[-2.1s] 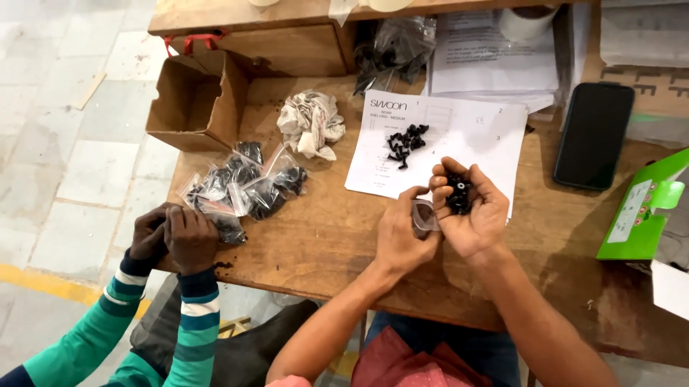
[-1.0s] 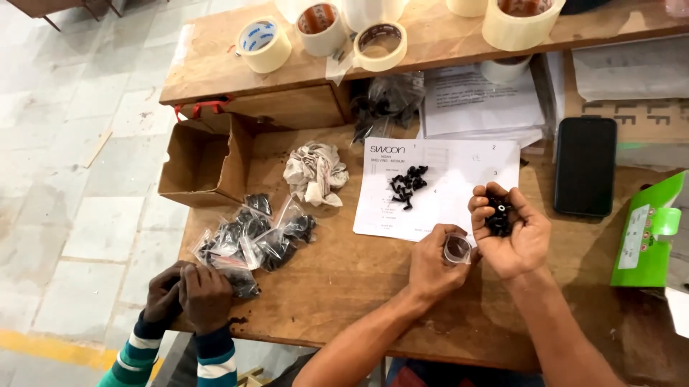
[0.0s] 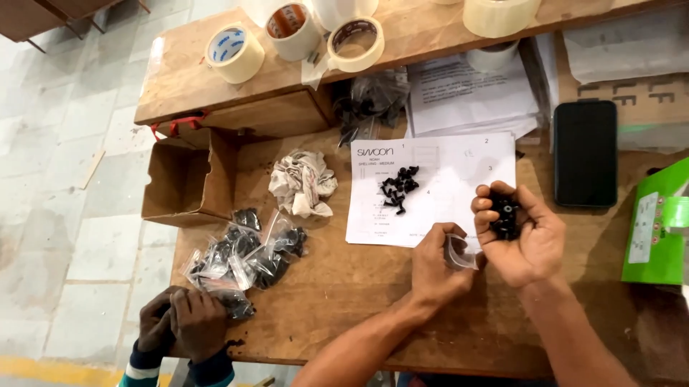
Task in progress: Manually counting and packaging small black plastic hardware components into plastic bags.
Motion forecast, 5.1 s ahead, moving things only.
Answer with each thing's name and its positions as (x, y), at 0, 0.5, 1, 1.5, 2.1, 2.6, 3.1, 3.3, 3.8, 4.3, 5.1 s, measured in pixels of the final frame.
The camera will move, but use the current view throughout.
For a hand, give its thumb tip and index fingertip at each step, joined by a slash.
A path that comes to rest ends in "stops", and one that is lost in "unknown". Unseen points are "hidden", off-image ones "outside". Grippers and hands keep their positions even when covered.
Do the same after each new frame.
small clear zip bag: (459, 254) (458, 246) (455, 253) (454, 248) (452, 261) (456, 272) (461, 279) stops
handful of black plastic components: (504, 215) (501, 223) (499, 227) (501, 229) (498, 239) (495, 247) (499, 254) (496, 257) (501, 259) (500, 258) (495, 261)
left hand: (481, 255)/(458, 233) (472, 250)/(453, 227) (469, 255)/(456, 234) (460, 253)/(454, 233) (466, 268)/(445, 239) (465, 281)/(452, 251) (472, 288)/(460, 256) stops
right hand: (524, 187)/(499, 189) (524, 197)/(498, 197) (523, 201)/(497, 201) (523, 201)/(499, 203) (518, 213)/(498, 214) (517, 220)/(495, 230) (526, 225)/(503, 241) (524, 225)/(502, 246) (525, 228)/(503, 247) (520, 228)/(498, 241) (512, 226)/(490, 238)

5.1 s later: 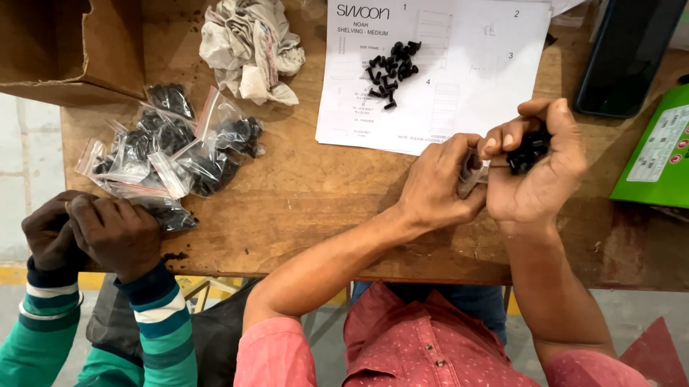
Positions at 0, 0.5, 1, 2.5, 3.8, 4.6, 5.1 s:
small clear zip bag: (473, 172) (472, 172) (473, 172) (471, 177) (475, 161) (484, 128) (469, 115)
handful of black plastic components: (527, 152) (528, 148) (514, 157) (500, 164) (463, 158) (484, 133) (466, 122)
left hand: (483, 180)/(481, 145) (482, 179)/(482, 144) (482, 180)/(482, 141) (481, 183)/(473, 147) (482, 170)/(471, 130) (477, 134)/(454, 89) (459, 102)/(434, 81)
right hand: (568, 104)/(530, 120) (567, 107)/(528, 121) (563, 109)/(523, 119) (548, 125)/(498, 135) (494, 164)/(479, 145) (517, 115)/(520, 117) (504, 110)/(508, 98)

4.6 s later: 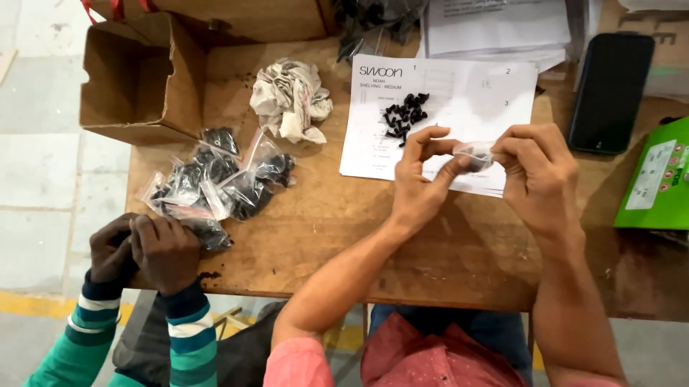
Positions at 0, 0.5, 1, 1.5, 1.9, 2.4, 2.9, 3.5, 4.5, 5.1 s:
handful of black plastic components: (476, 162) (463, 157) (473, 158) (474, 158) (477, 157) (481, 160) (476, 161) (475, 163) (467, 162) (467, 161)
left hand: (471, 163)/(449, 130) (455, 141)/(434, 127) (465, 144)/(441, 126) (469, 145)/(445, 128) (470, 144)/(440, 135) (474, 146)/(444, 142) (470, 148)/(442, 137) (473, 150)/(445, 142) (462, 144)/(434, 138) (456, 144)/(435, 139)
right hand: (500, 147)/(501, 147) (493, 147)/(495, 137) (490, 150)/(491, 142) (485, 148)/(487, 143) (486, 149)/(487, 144) (489, 150)/(490, 145) (484, 154)/(483, 149) (484, 158)/(482, 156) stops

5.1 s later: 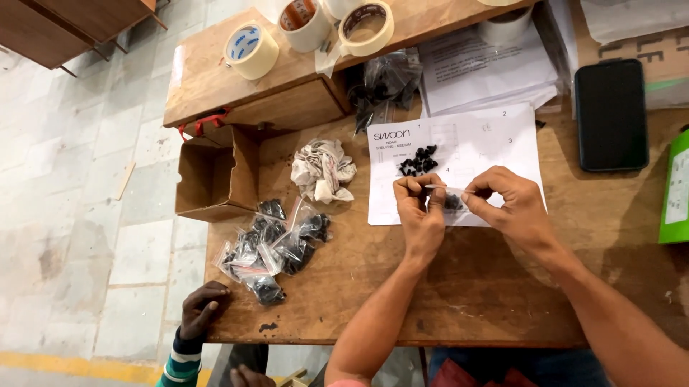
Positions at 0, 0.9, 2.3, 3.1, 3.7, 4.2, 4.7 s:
left hand: (441, 188)/(421, 187) (454, 197)/(426, 192) (448, 192)/(432, 172) (438, 186)/(419, 182) (437, 185)/(420, 182) (452, 189)/(433, 181) (450, 192)/(430, 189)

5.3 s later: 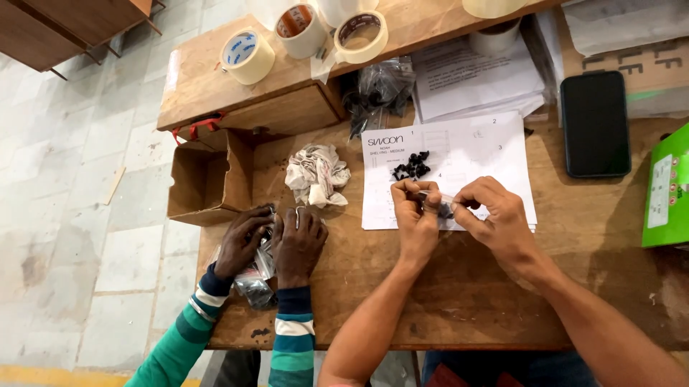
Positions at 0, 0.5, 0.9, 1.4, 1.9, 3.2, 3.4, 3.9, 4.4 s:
small clear zip bag: (446, 209) (456, 204) (453, 203) (464, 211) stops
handful of black plastic components: (445, 211) (459, 209) (457, 212) (468, 219) (469, 224) stops
left hand: (437, 192)/(418, 189) (450, 197)/(430, 181) (450, 198)/(428, 182) (470, 211)/(477, 201) (460, 204)/(476, 204) stops
right hand: (455, 209)/(455, 208) (467, 197)/(467, 199) (460, 199)/(462, 199) (467, 200)/(475, 197) (465, 197)/(470, 194) (465, 198)/(462, 193) stops

